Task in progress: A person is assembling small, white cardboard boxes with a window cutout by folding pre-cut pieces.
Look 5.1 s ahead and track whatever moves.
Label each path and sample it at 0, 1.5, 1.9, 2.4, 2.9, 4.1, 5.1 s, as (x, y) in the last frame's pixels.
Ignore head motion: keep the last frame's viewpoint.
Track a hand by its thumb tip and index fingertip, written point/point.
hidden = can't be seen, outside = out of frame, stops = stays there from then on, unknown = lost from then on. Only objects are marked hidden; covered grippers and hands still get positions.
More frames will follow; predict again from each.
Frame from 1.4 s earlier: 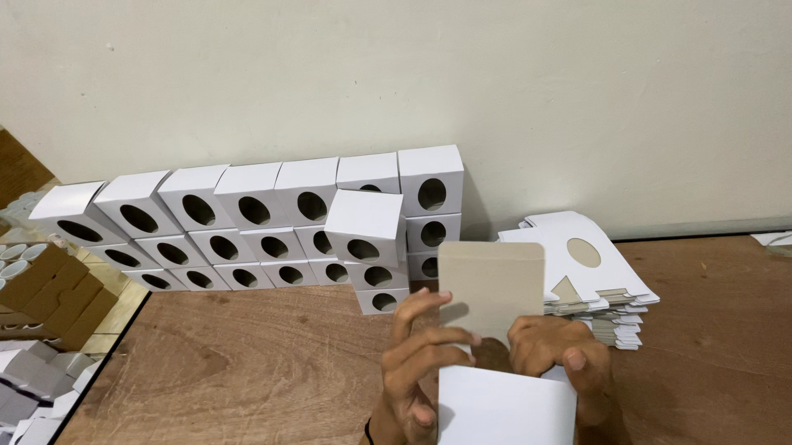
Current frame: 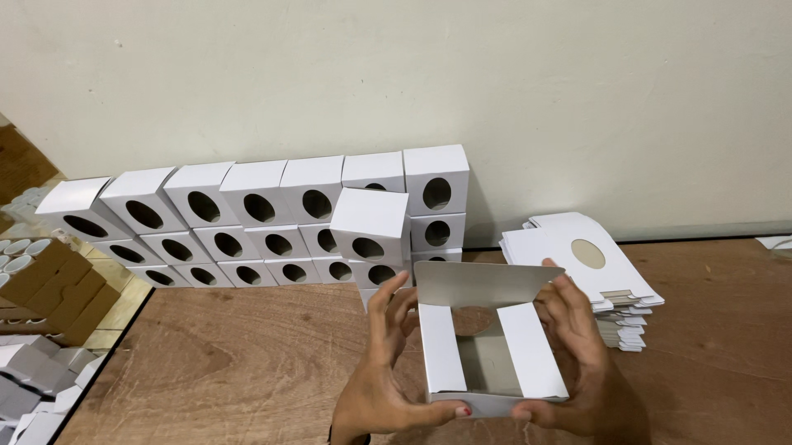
white cardboard box with oval window: (488, 346) (475, 345) (476, 337) (476, 339) (477, 328) (468, 335) (480, 320)
left hand: (464, 417)/(410, 282) (461, 355)/(454, 329) (477, 351)/(465, 351) (465, 340)/(460, 350) (466, 340)/(433, 271) (444, 362)/(441, 316) (456, 355)/(418, 265)
right hand: (517, 422)/(546, 278) (501, 361)/(502, 326) (488, 348)/(489, 344) (477, 348)/(474, 332) (499, 330)/(501, 339) (524, 362)/(493, 311) (491, 372)/(514, 278)

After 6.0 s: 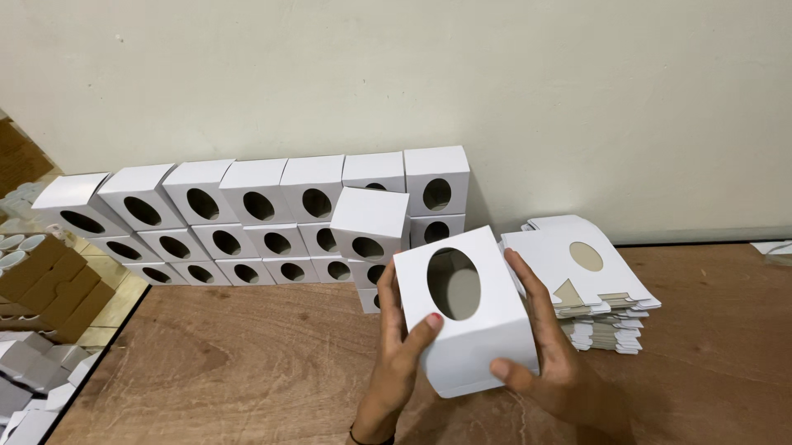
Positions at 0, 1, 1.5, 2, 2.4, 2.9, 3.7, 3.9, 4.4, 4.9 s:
white cardboard box with oval window: (465, 309) (462, 317) (476, 322) (469, 319) (478, 341) (486, 344) (486, 344) (481, 345) (498, 350) (511, 355)
left hand: (439, 321)/(406, 261) (403, 310)/(409, 268) (459, 393)/(413, 274) (460, 364)/(426, 286) (458, 369)/(449, 282) (449, 348)/(460, 312) (473, 342)/(473, 339) (459, 339)/(464, 340) (471, 334)/(472, 352) (496, 350)/(484, 352)
right hand: (494, 364)/(514, 264) (471, 388)/(462, 317) (501, 387)/(513, 275) (488, 384)/(501, 266) (498, 392)/(484, 296) (497, 368)/(488, 325) (483, 350)/(494, 344) (501, 343)/(494, 343) (522, 344)/(513, 343) (531, 346)/(525, 348)

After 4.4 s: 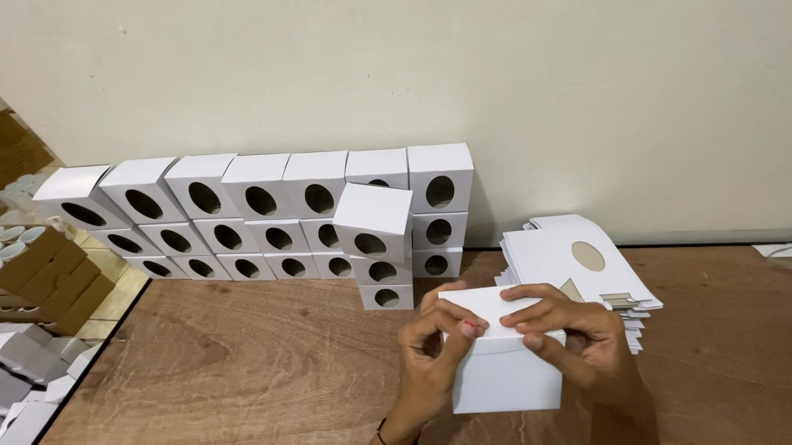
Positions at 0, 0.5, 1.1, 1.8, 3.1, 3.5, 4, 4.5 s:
white cardboard box with oval window: (504, 347) (516, 352) (508, 360) (502, 370) (509, 373) (503, 372) (498, 366) (484, 340)
left hand: (477, 331)/(478, 349) (502, 347)/(489, 349) (505, 372)/(477, 296) (499, 373)/(480, 309) (498, 378)/(487, 309) (497, 373)/(485, 310) (488, 357)/(481, 341) (455, 330)/(445, 328)
right hand: (528, 341)/(519, 340) (537, 343)/(530, 345) (544, 334)/(523, 327) (515, 385)/(504, 335) (524, 350)/(502, 316) (517, 351)/(495, 333) (517, 373)/(487, 341) (522, 338)/(509, 325)

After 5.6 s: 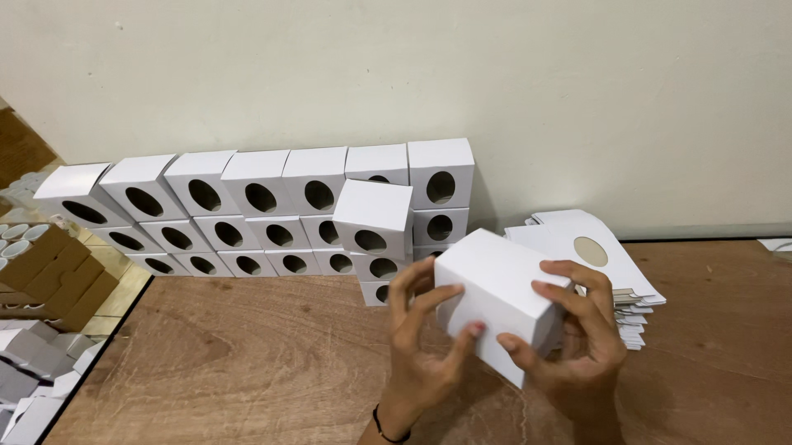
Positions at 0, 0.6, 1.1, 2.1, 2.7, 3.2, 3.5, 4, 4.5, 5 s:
white cardboard box with oval window: (501, 303) (500, 306) (537, 292) (524, 293) (525, 296) (522, 299) (522, 299) (519, 299) (519, 298) (512, 305)
white cardboard box with oval window: (372, 218) (372, 218) (372, 218) (377, 216) (380, 219) (379, 216) (377, 213) (377, 214) (378, 221) (425, 244)
left hand: (472, 329)/(449, 291) (425, 317)/(441, 280) (414, 279)/(409, 254) (424, 286)/(409, 244) (390, 272)/(382, 264) (410, 278)/(401, 258) (417, 283)/(408, 250) (419, 283)/(410, 249) (396, 279)/(384, 268) (425, 307)/(398, 285)
right hand: (508, 345)/(540, 296) (523, 347)/(536, 252) (561, 323)/(578, 249) (544, 329)/(564, 252) (545, 332)/(565, 253) (543, 334)/(563, 253) (542, 334)/(562, 252) (539, 336)/(560, 254) (538, 335)/(558, 253) (506, 325)/(530, 270)

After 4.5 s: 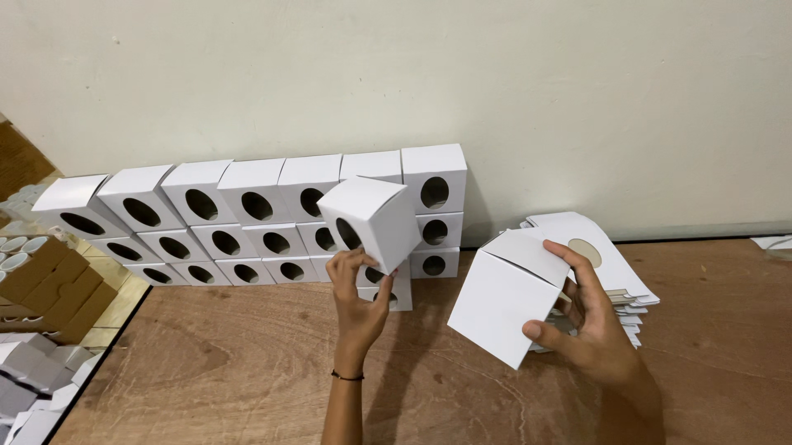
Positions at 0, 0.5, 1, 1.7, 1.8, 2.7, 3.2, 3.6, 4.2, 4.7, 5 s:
white cardboard box with oval window: (509, 297) (503, 304) (461, 305) (466, 320) stops
white cardboard box with oval window: (369, 224) (414, 245) (417, 248) (450, 274) (459, 282) (447, 316) (450, 309) (447, 312) (424, 296) (432, 303) (436, 307)
left hand: (390, 281)/(377, 271) (417, 307)/(391, 286) (421, 309)/(395, 291) (435, 330)/(416, 302) (441, 335)/(423, 308) (464, 355)/(445, 275) (467, 358)/(437, 269) (465, 373)/(412, 269) (463, 346)/(398, 277) (441, 376)/(388, 279) (446, 383)/(396, 280)
right hand: (527, 332)/(547, 252) (497, 324)/(520, 270) (440, 324)/(477, 293) (474, 370)/(503, 247) (477, 360)/(510, 253) (472, 349)/(463, 290) (473, 355)/(468, 289) (476, 370)/(486, 270) (479, 325)/(481, 278) (495, 341)/(501, 286) (502, 343)/(501, 292)

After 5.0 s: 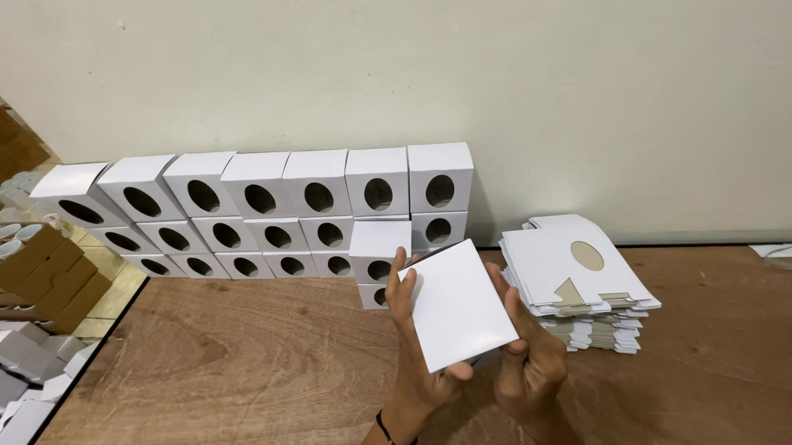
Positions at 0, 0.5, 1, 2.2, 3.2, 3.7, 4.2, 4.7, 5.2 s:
white cardboard box with oval window: (458, 307) (445, 307) (433, 313) (473, 279) (459, 269) (458, 271) (462, 271) (483, 284) (488, 293)
left hand: (463, 384)/(410, 278) (426, 357)/(410, 270) (376, 346)/(402, 265) (457, 315)/(409, 250) (418, 297)/(447, 268) (406, 289)/(444, 273) (410, 288)/(448, 272) (446, 317)/(477, 304) (436, 319)/(477, 310)
right hand: (516, 345)/(515, 293) (498, 335)/(493, 282) (480, 391)/(482, 286) (477, 346)/(527, 252) (491, 331)/(511, 258) (505, 316)/(512, 273) (525, 302)/(516, 272) (519, 326)/(550, 299) (549, 346)/(554, 308)

